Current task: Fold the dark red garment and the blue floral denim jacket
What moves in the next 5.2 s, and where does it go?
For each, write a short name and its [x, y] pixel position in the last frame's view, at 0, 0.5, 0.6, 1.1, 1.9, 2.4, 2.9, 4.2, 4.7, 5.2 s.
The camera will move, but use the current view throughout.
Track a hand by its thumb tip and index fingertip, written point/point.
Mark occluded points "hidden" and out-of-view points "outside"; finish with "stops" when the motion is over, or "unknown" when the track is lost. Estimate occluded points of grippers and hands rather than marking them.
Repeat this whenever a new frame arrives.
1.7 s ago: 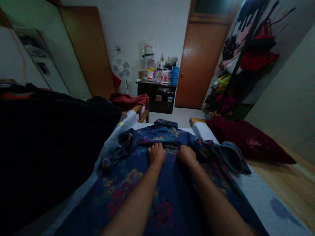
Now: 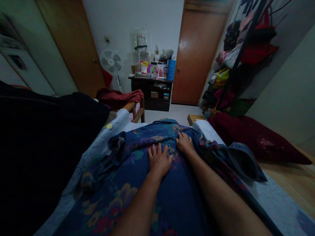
right hand: [177, 138]/[179, 133] [183, 135]/[184, 133] [190, 131]/[188, 129] [207, 142]/[210, 143] [215, 138]/[220, 141] [215, 142]/[211, 146] [206, 157]/[211, 158] [222, 133]/[220, 134] [187, 144]/[192, 136] [178, 142]/[183, 136]

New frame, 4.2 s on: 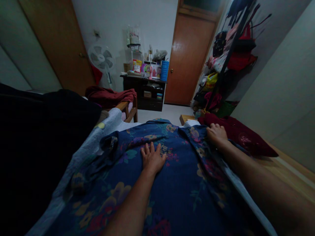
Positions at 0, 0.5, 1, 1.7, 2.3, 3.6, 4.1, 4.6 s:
blue floral denim jacket: [167, 180] [167, 180] [166, 179] [165, 178] [162, 179] [161, 177] stops
right hand: [210, 132]/[209, 133] [180, 142]/[184, 135] [171, 141]/[175, 135] [171, 146]/[173, 140] [164, 151]/[165, 144] [156, 153]/[156, 145] [156, 153]/[156, 145] [163, 150]/[162, 145]

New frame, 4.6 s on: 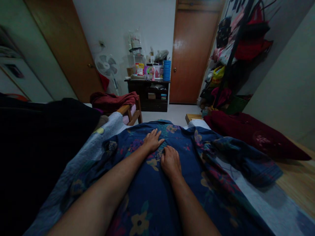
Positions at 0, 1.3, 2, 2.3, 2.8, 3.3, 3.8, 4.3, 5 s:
left hand: [164, 140]/[161, 132] [149, 127]/[148, 123] [138, 136]/[133, 133] [159, 148]/[157, 141] stops
right hand: [164, 154]/[163, 148] [163, 155]/[163, 148] [163, 155]/[163, 148] [164, 154]/[165, 147] [160, 146]/[160, 138] [167, 133]/[169, 129] [173, 128]/[177, 126] [178, 128]/[179, 128] [169, 131]/[171, 131]

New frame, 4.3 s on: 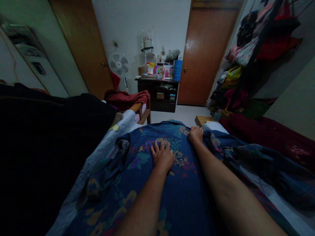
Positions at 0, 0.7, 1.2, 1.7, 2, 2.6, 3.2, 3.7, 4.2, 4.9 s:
right hand: [192, 130]/[192, 130] [182, 132]/[184, 132] [191, 131]/[190, 131] [188, 135]/[191, 130] [185, 144]/[183, 139] [182, 156]/[179, 146] [184, 151]/[174, 149] [183, 139]/[183, 140] [191, 141]/[188, 139] [185, 145]/[183, 143]

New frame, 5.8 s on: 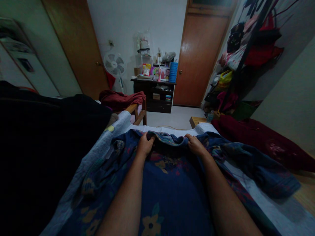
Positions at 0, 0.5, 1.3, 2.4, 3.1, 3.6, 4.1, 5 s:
left hand: [154, 136]/[153, 134] [154, 136]/[146, 127] [166, 147]/[163, 141] [166, 148]/[162, 141] unknown
right hand: [187, 141]/[182, 140] [192, 134]/[191, 132] [173, 137]/[173, 131] [196, 128]/[195, 128] [191, 131]/[193, 131] [192, 133]/[196, 131] unknown

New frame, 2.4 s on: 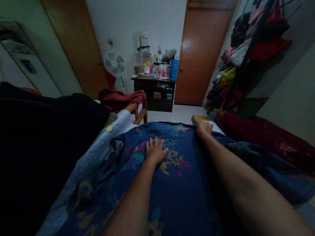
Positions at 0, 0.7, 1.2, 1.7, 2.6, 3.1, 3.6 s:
blue floral denim jacket: [173, 181] [173, 181] [174, 182] [174, 182] [174, 182] [173, 183] [170, 189]
right hand: [198, 127]/[197, 127] [194, 130]/[195, 130] [194, 132]/[198, 130] unknown

